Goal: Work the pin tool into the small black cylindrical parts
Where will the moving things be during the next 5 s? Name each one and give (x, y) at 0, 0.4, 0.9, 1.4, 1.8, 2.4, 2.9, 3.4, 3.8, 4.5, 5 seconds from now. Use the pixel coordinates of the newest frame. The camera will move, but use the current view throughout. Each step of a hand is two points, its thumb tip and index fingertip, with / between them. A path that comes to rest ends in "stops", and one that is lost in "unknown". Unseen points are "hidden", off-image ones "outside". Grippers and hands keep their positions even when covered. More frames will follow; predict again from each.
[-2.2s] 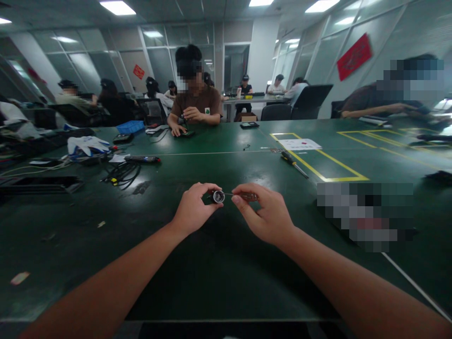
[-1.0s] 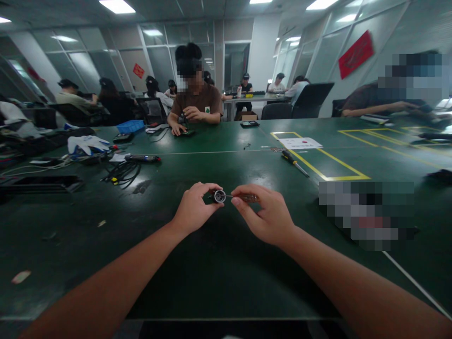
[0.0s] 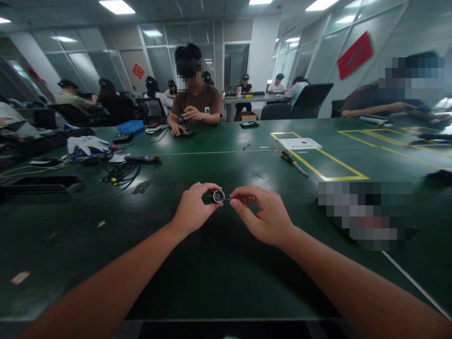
small black cylindrical part with silver rim: (218, 196) (217, 195) (215, 192) (211, 188) stops
left hand: (222, 201)/(221, 190) (222, 201)/(221, 189) (218, 198)/(217, 186) (212, 193)/(212, 182) (212, 194)/(212, 183) (213, 196)/(214, 184) (213, 194)/(213, 184) (214, 195)/(214, 185) (213, 196)/(215, 186) (212, 193)/(212, 182) (213, 194)/(215, 186)

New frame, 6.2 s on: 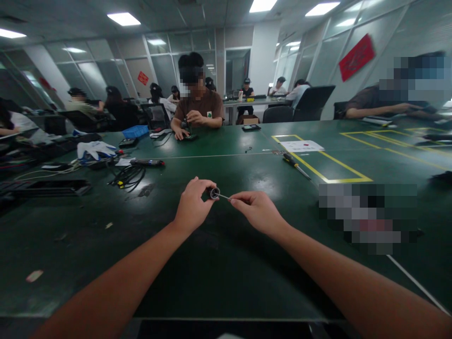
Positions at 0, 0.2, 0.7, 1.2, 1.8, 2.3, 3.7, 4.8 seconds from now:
small black cylindrical part with silver rim: (214, 193) (213, 191) (211, 191) (213, 194) (213, 194) (212, 194) (212, 194) (231, 212)
thin metal pin tool: (230, 199) (229, 199) (229, 195) (230, 199) (230, 199) (230, 199) (234, 198) (239, 187)
left hand: (214, 195)/(215, 188) (215, 196)/(215, 186) (213, 194)/(214, 187) (211, 194)/(218, 190) (212, 194)/(217, 190) (211, 194)/(217, 190) (213, 198)/(216, 190) (236, 217)/(229, 206)
right hand: (231, 199)/(226, 203) (231, 200)/(225, 203) (233, 198)/(227, 201) (234, 201)/(228, 205) (234, 202)/(226, 205) (234, 201)/(227, 205) (239, 199)/(233, 204) (244, 189)/(239, 193)

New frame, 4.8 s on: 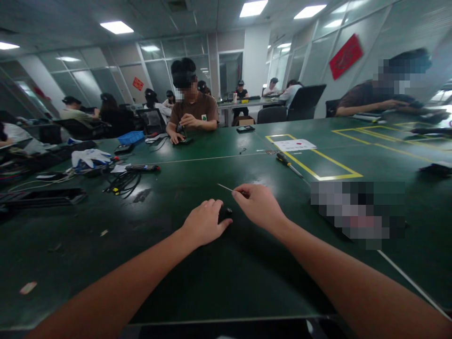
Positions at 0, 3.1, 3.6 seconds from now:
thin metal pin tool: (230, 189) (224, 197) (230, 191)
right hand: (235, 191)/(231, 195) (228, 199)/(226, 204) (237, 194)/(229, 194)

